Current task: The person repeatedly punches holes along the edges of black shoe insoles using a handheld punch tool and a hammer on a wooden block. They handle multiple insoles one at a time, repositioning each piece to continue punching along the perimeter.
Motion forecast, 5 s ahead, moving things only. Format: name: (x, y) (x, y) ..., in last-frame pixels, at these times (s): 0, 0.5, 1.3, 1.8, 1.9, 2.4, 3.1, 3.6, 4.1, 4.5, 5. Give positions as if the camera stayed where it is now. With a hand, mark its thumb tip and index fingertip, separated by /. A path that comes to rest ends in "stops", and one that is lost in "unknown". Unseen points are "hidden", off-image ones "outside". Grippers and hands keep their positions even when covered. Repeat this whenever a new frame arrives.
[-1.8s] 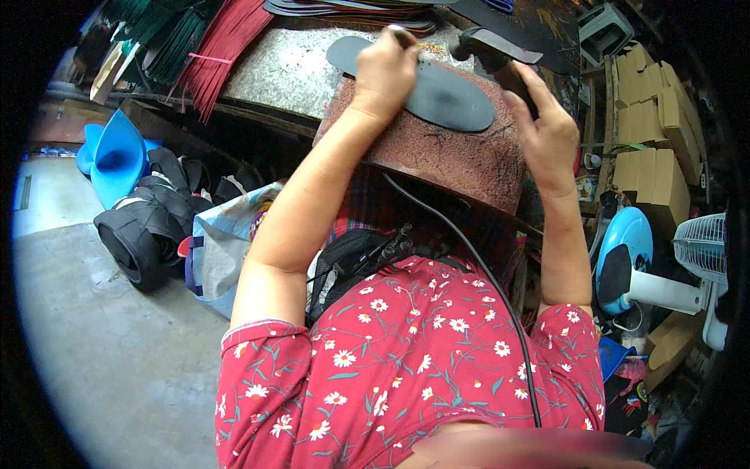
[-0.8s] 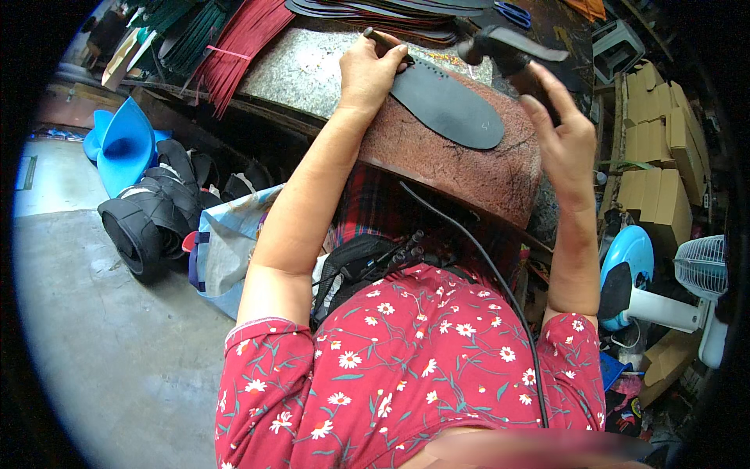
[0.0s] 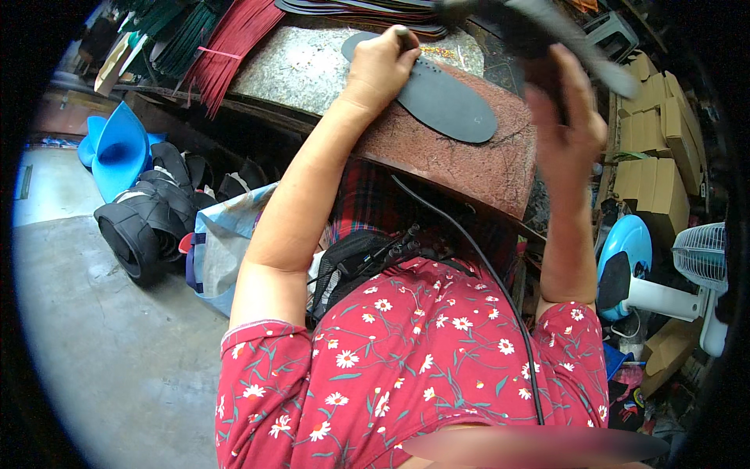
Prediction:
claw hammer: (533, 41) (549, 47) (553, 54) (502, 84) (501, 72) (486, 48) (508, 59) (495, 62) (507, 51) (494, 58) (546, 45)
metal hole punch: (405, 40) (397, 40) (430, 51) (373, 30) (375, 37) (405, 38) (381, 35) (431, 50) (384, 38) (405, 40) (414, 46)
left hand: (418, 50)/(413, 41) (414, 48)/(408, 42) (435, 62)/(432, 52) (394, 35)/(389, 34) (396, 41)/(390, 39) (409, 46)/(401, 37) (409, 41)/(404, 41) (428, 55)/(420, 47) (405, 47)/(397, 42) (417, 49)/(409, 45) (428, 57)/(418, 47)
right hand: (514, 83)/(528, 43) (555, 90)/(571, 52) (532, 96)/(551, 62) (511, 111)/(518, 82) (514, 101)/(520, 70) (495, 78)/(504, 46) (512, 90)/(523, 60) (504, 95)/(516, 66) (520, 88)/(531, 53) (495, 89)/(506, 58) (520, 88)/(542, 52)

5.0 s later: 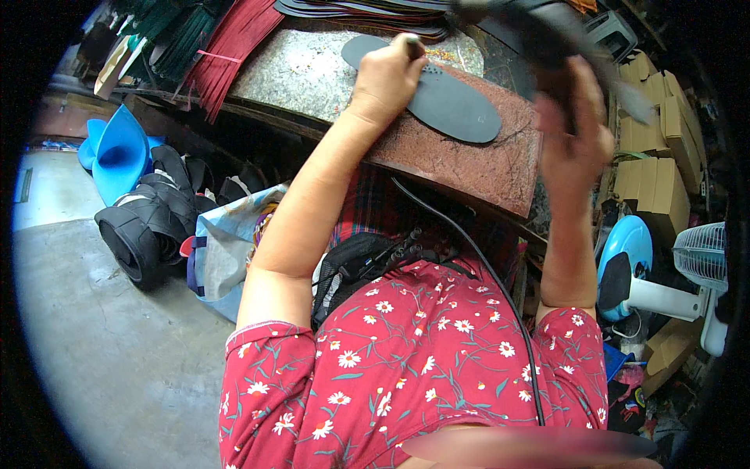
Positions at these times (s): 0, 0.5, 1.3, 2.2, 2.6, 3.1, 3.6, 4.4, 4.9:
claw hammer: (546, 47) (505, 84) (565, 99) hidden hidden (565, 122) stops
metal hole punch: (414, 48) (384, 42) (350, 34) (364, 61) (373, 58) (371, 56) (345, 52) (297, 80) (288, 71)
black shoe insole: (430, 94) (430, 94) (430, 94) outside outside stops
black shoe insole: (521, 35) (521, 35) (521, 35) (521, 35) (521, 35) (509, 27) (515, 3) (412, 82) (398, 80)
left hand: (427, 59)/(417, 50) (401, 46)/(396, 45) (372, 29)/(371, 29) (385, 56)/(378, 53) (396, 57)/(390, 55) (394, 56)/(386, 54) (364, 46)/(361, 47) (312, 72)/(311, 70) (304, 61)/(302, 59)
right hand: (520, 91)/(542, 54) (513, 110)/(522, 81) (561, 119)/(571, 98) (449, 16)/outside outside (505, 53)/(512, 21) (540, 55)/(531, 37) (495, 147)/(506, 114) (464, 121)/(465, 84)

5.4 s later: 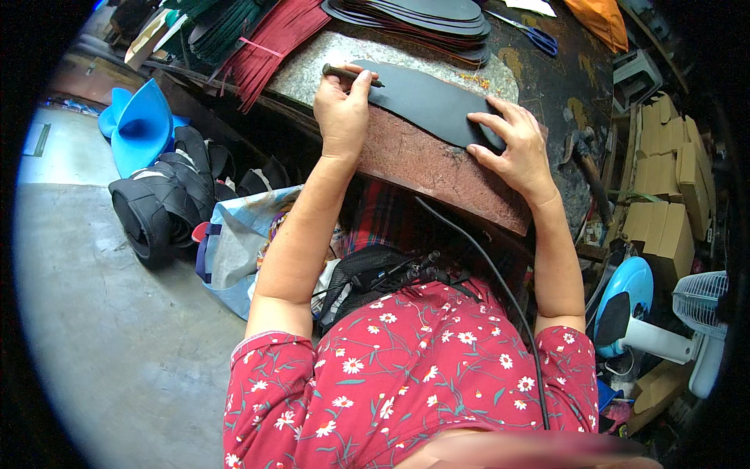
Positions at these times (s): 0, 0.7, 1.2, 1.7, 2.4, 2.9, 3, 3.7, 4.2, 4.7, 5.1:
claw hammer: (589, 174) (592, 152) (497, 101) (472, 62) (516, 51) (520, 62) (543, 61) (504, 86) (513, 95) (519, 91) (506, 98)
metal hole punch: (349, 75) (333, 51) (372, 56) (420, 54) (415, 54) (396, 52) (417, 56) (431, 60) (441, 64) (455, 71) (355, 44)
left hand: (366, 72)/(364, 71) (348, 46)/(346, 45) (392, 57)/(386, 55) (417, 63)/(408, 56) (423, 64)/(413, 59) (416, 60)/(410, 54) (427, 64)/(418, 60) (433, 65)/(425, 59) (441, 70)/(434, 61) (456, 80)/(448, 70) (373, 39)/(371, 37)
right hand: (474, 146)/(476, 115) (589, 170)/(601, 161) (515, 126)/(521, 100) (484, 82)/(488, 51) (506, 84)/(518, 44) (525, 98)/(537, 63) (524, 96)/(538, 57) (508, 107)/(518, 75) (519, 114)/(531, 85) (522, 115)/(533, 82) (514, 122)/(521, 95)

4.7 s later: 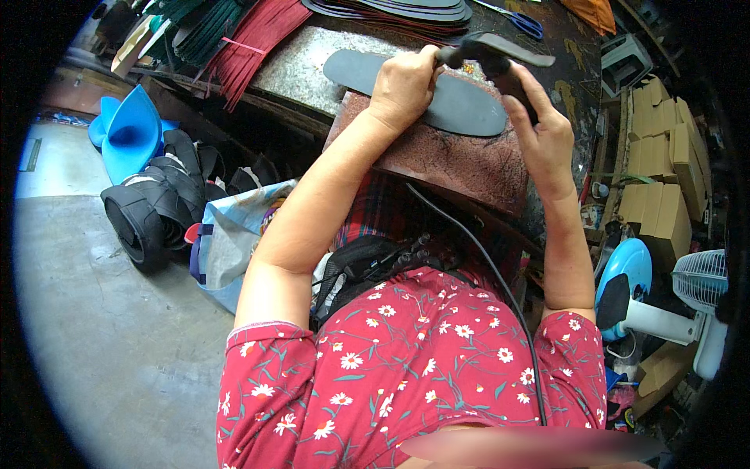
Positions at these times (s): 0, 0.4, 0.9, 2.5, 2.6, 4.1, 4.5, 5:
claw hammer: (498, 66) (491, 83) (507, 46) (510, 48) (517, 43) (494, 74) (555, 26) (550, 26)
metal hole punch: (438, 57) (336, 36) (365, 44) (383, 42) (383, 42) (362, 45) (396, 43) (377, 42)
left hand: (439, 66)/(431, 57) (354, 30)/(352, 28) (385, 48)/(376, 43) (400, 46)/(398, 44) (404, 49)/(401, 47) (381, 47)/(375, 43) (401, 53)/(393, 45) (399, 51)/(390, 44)
right hand: (507, 96)/(517, 62) (500, 104)/(506, 78) (522, 83)/(530, 50) (514, 82)/(524, 54) (527, 81)/(539, 49) (505, 97)/(511, 74) (522, 60)/(537, 24) (537, 68)/(551, 31)

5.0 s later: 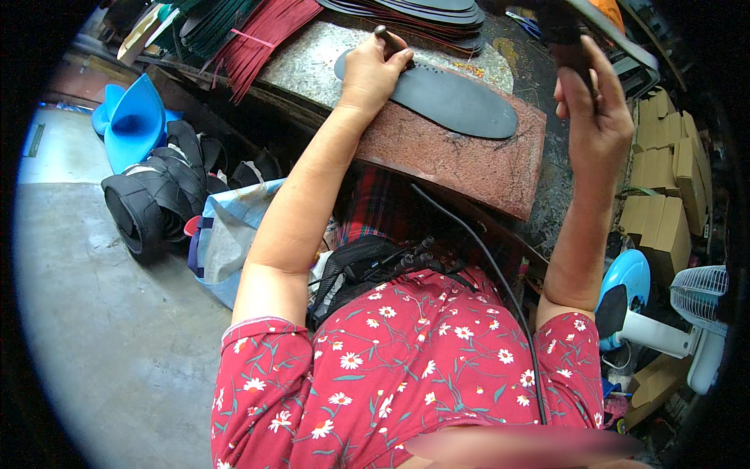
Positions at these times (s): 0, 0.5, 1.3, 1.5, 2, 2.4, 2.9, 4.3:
claw hammer: (565, 35) (549, 46) (498, 68) (511, 94) (580, 37) (496, 60) (491, 65) (482, 56)
metal hole punch: (388, 41) (394, 42) (439, 57) (362, 31) (379, 43) (394, 39) (432, 51) (420, 50)
left hand: (410, 51)/(401, 44) (414, 52)/(408, 48) (439, 64)/(433, 55) (390, 30)/(388, 31) (402, 49)/(396, 46) (411, 50)/(406, 44) (428, 59)/(420, 50) (420, 58)/(411, 53)
right hand: (550, 77)/(566, 41) (550, 87)/(563, 57) (506, 92)/(517, 64) (517, 115)/(526, 90) (571, 90)/(586, 52) (499, 85)/(510, 59) (503, 88)/(513, 59) (503, 85)/(517, 52)

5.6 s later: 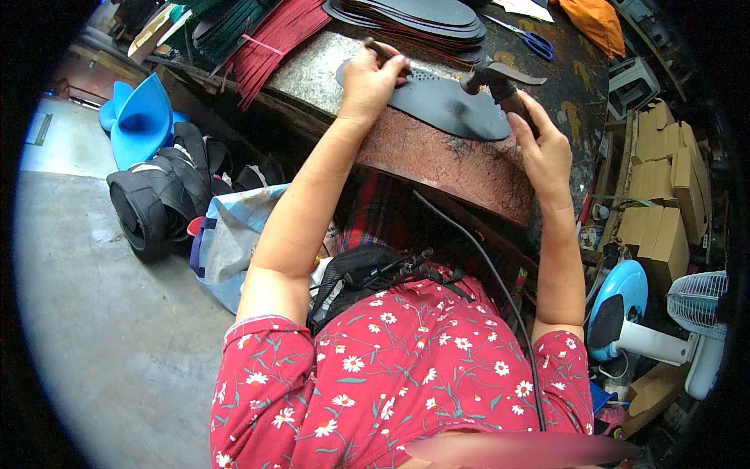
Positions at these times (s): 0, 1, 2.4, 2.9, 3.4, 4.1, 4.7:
claw hammer: (503, 89) hidden (583, 154) (583, 154) (583, 154) (583, 154) hidden
metal hole punch: (384, 53) (332, 71) (482, 111) (476, 133) (512, 126) (522, 76) hidden
left hand: (400, 54)/(398, 54) (348, 63)/(346, 62) (455, 130)/(484, 87) (395, 150)/(377, 117) (371, 154)/(356, 127) (365, 71)/(353, 56) (365, 3)/outside
right hand: (509, 113)/(517, 89) (533, 142)/(545, 111) (491, 105)/(479, 107) (474, 130)/(478, 121) (507, 134)/(508, 125) (522, 87)/(527, 84) (505, 47)/(506, 57)

